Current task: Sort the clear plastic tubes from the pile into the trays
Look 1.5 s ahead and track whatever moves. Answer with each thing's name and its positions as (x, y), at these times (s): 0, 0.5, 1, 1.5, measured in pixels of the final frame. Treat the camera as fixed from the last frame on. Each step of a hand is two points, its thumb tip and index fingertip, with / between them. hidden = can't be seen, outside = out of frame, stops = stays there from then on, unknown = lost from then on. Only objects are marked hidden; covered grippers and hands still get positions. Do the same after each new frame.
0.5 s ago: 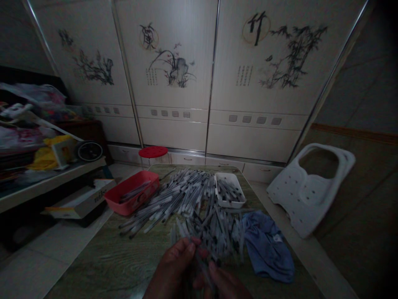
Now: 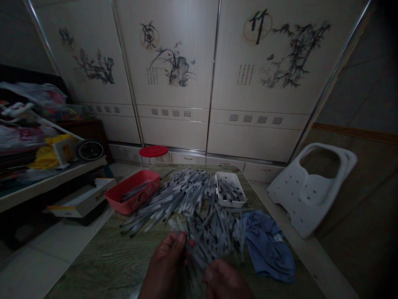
clear plastic pen tube: (192, 251) (185, 244) (175, 238) (158, 232)
left hand: (185, 234)/(186, 242) (182, 233)/(185, 243) (182, 231)/(180, 241) (162, 227)/(161, 234)

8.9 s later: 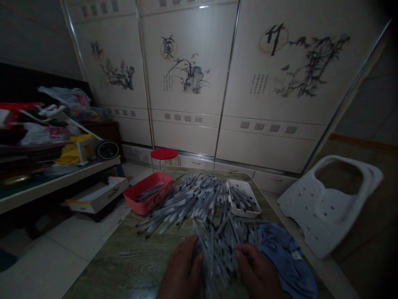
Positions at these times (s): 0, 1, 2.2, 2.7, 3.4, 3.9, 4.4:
clear plastic pen tube: hidden hidden (198, 254) (196, 252) (181, 241) hidden hidden
left hand: (200, 258)/(199, 239) (191, 259)/(193, 240) (196, 238)/(196, 256) (198, 241)/(201, 249) (184, 231)/(183, 237) (200, 244)/(199, 233) (212, 262)/(208, 239)
right hand: (236, 251)/(234, 258) (210, 205)/(215, 204) unknown

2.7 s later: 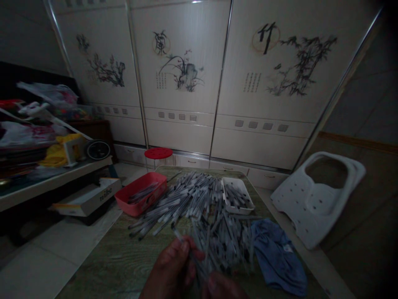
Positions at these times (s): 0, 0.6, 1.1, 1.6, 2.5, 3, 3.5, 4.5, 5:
clear plastic pen tube: (189, 252) (174, 242) hidden hidden hidden hidden hidden hidden hidden
clear plastic pen tube: hidden hidden hidden (207, 259) (195, 247) (198, 248) (190, 245) (178, 235) (177, 235)
thin pen refill: hidden hidden hidden hidden hidden hidden hidden (208, 250) (255, 234)
left hand: (191, 241)/(194, 249) (176, 231)/(176, 237) (193, 244)/(192, 233) (205, 261)/(202, 238) (199, 244)/(202, 257) (201, 245)/(204, 257) (193, 239)/(195, 250) (185, 235)/(184, 237) (188, 234)/(185, 234)

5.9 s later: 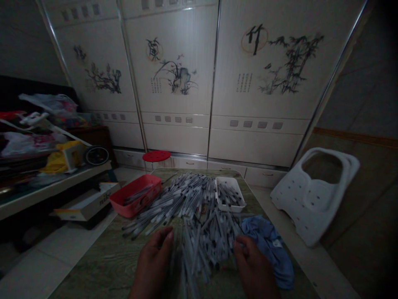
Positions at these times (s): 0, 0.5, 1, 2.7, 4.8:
left hand: (176, 233)/(174, 230) (188, 207)/(185, 202) (192, 202)/(189, 198) (167, 225)/(167, 231) (194, 239)/(197, 249)
right hand: (236, 242)/(235, 240) (238, 242)/(233, 243) (242, 242)/(236, 245) (228, 245)/(229, 234) (210, 251)/(202, 269)

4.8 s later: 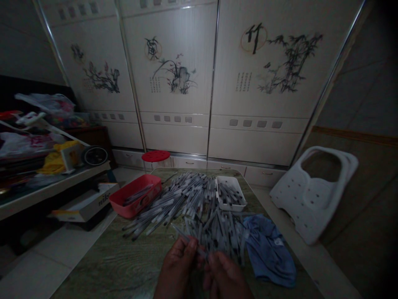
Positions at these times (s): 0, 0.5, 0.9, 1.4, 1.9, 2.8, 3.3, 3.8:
clear plastic pen tube: (190, 243) (191, 241) (190, 241) (188, 241) (161, 230) hidden hidden hidden
left hand: (196, 238)/(199, 249) (197, 239)/(199, 250) (197, 238)/(200, 248) (195, 237)/(197, 246) (173, 227)/(173, 233) unknown
right hand: (213, 250)/(205, 269) (214, 249)/(205, 264) (213, 248)/(203, 264) (213, 251)/(212, 259) (241, 239)/(240, 249) (249, 233)/(249, 218) (251, 243)/(250, 243) unknown

